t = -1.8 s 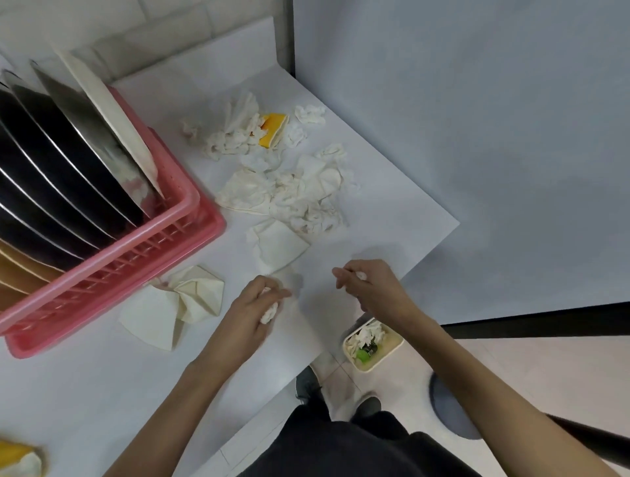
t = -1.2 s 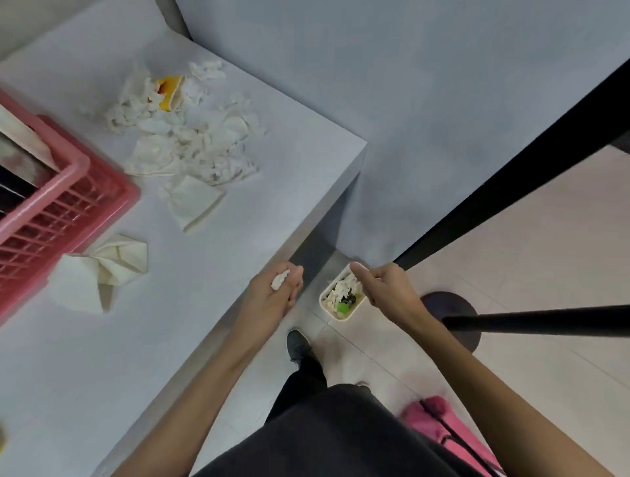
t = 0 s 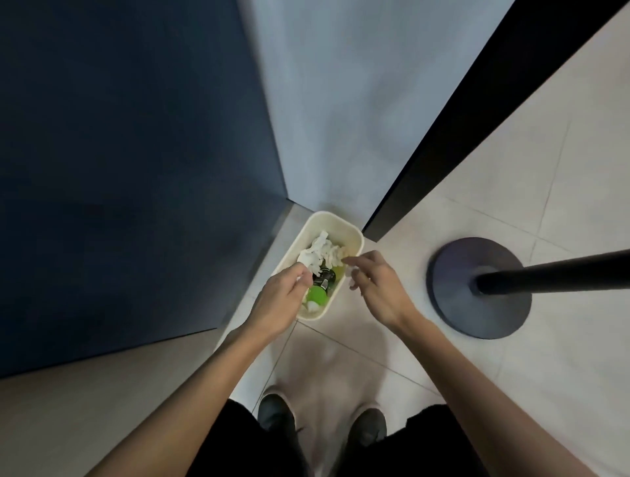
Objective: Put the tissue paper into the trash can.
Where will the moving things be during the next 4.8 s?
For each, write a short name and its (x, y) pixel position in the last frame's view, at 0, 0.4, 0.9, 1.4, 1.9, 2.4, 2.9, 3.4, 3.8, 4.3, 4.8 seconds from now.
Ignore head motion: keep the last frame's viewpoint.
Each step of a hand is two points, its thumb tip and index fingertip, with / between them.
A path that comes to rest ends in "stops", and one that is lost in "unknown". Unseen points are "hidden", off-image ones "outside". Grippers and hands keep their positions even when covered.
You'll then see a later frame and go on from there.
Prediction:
crumpled white tissue: hidden (325, 261) (324, 245) hidden hidden hidden hidden hidden hidden hidden hidden
left hand: (308, 273)/(308, 287) (325, 265)/(329, 257) (321, 243)/(327, 237) (287, 245)/(296, 235) (292, 243)/(294, 222) (274, 297)/(285, 271) unknown
right hand: (357, 271)/(342, 263) (345, 253)/(335, 241) (352, 250)/(332, 244) (354, 245)/(363, 250) (346, 247)/(357, 268) (334, 298)/(321, 296) unknown

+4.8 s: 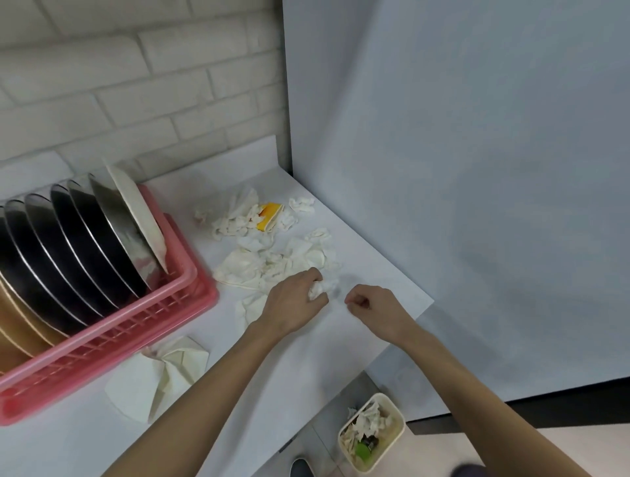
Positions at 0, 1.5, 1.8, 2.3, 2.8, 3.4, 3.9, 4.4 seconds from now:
crumpled white tissue: (321, 289) (285, 277) (287, 272) (285, 274) (262, 302) (240, 325) (226, 321) (224, 308)
crumpled white tissue: (322, 243) (342, 254) (349, 249) (330, 267) (340, 293) (300, 290) (278, 296) hidden
left hand: (324, 292)/(319, 285) (299, 274)/(295, 284) (306, 264)/(289, 285) (299, 270)/(299, 278) (276, 293)/(278, 304) (232, 289)/(247, 314) (211, 296)/(225, 285) (210, 262)/(226, 290)
right hand: (351, 305)/(347, 307) (349, 264)/(342, 252) (343, 247)/(347, 251) (327, 247)/(322, 252) (351, 288)/(334, 289) (296, 295)/(290, 292) (255, 272)/(270, 293) (257, 256)/(295, 280)

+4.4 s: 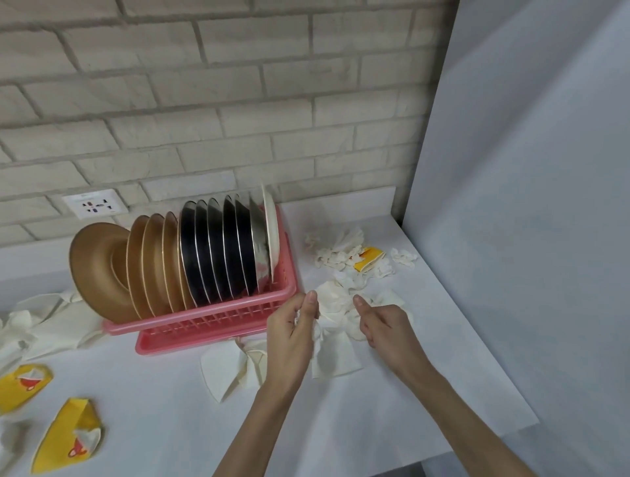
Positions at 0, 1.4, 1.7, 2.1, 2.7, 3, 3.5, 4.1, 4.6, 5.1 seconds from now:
crumpled white tissue: (314, 332) (262, 262) (283, 254) (386, 296) outside outside outside outside outside hidden
crumpled white tissue: hidden (328, 249) (376, 279) (456, 328) outside outside outside outside hidden hidden
left hand: (317, 290)/(320, 318) (285, 234)/(269, 273) (307, 236)/(290, 267) (414, 282)/(403, 312) outside outside outside outside outside outside
right hand: (354, 297)/(382, 332) (319, 247)/(304, 244) (340, 239)/(333, 259) (459, 313)/(447, 331) outside outside outside outside outside outside

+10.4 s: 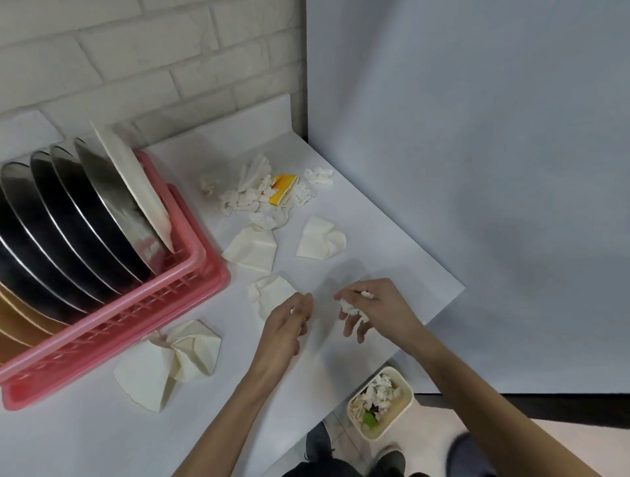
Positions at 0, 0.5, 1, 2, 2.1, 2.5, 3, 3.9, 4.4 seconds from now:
crumpled white tissue: (340, 352) (388, 367) (384, 398) (381, 418) hidden hidden hidden hidden hidden
crumpled white tissue: (354, 308) hidden hidden (405, 424) (405, 418) (388, 402) hidden hidden hidden
left hand: (307, 299)/(309, 319) (389, 339)/(401, 362) (442, 426)/(431, 471) (384, 422)/(381, 415) (384, 426)/(381, 416) (357, 415)/(365, 410) (377, 428)/(387, 426) (429, 433)/(430, 441) (336, 299)/(333, 328)
right hand: (342, 293)/(337, 303) (423, 337)/(441, 387) (476, 449)/outside (401, 423)/(398, 421) (400, 417)/(398, 415) (387, 402)/(389, 397) (403, 431)/(398, 421) (459, 440)/(446, 421) (403, 309)/(392, 298)

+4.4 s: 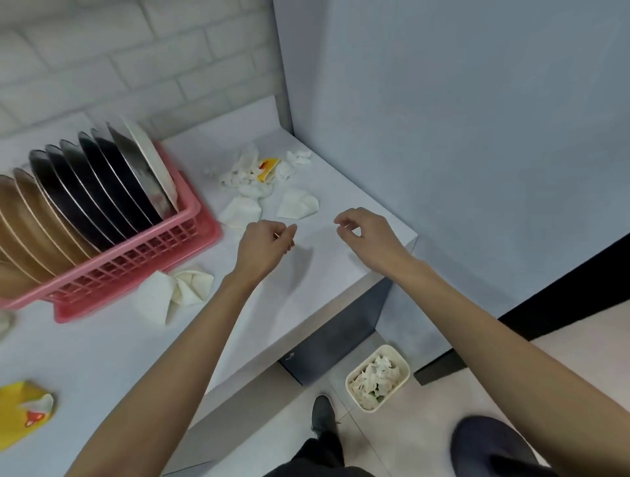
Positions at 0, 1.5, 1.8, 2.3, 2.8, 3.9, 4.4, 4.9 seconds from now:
crumpled white tissue: (243, 168) (247, 160) (248, 158) (246, 135) hidden (382, 295) (375, 351) (371, 379)
crumpled white tissue: (283, 171) (274, 168) (274, 145) (277, 132) hidden hidden (421, 372) (404, 382)
left hand: (291, 225)/(290, 249) (245, 154)/(242, 165) (241, 155)/(240, 155) (248, 117)/(251, 136) (250, 112)/(244, 128) (389, 273)/(380, 307) (388, 355)/(388, 364) (380, 382)/(378, 381)
right hand: (340, 228)/(335, 223) (277, 171)/(277, 164) (270, 148)/(277, 152) (263, 128)/(281, 145) (278, 121)/(282, 129) (420, 301)/(434, 328) (416, 370)/(413, 375) (400, 379)/(400, 376)

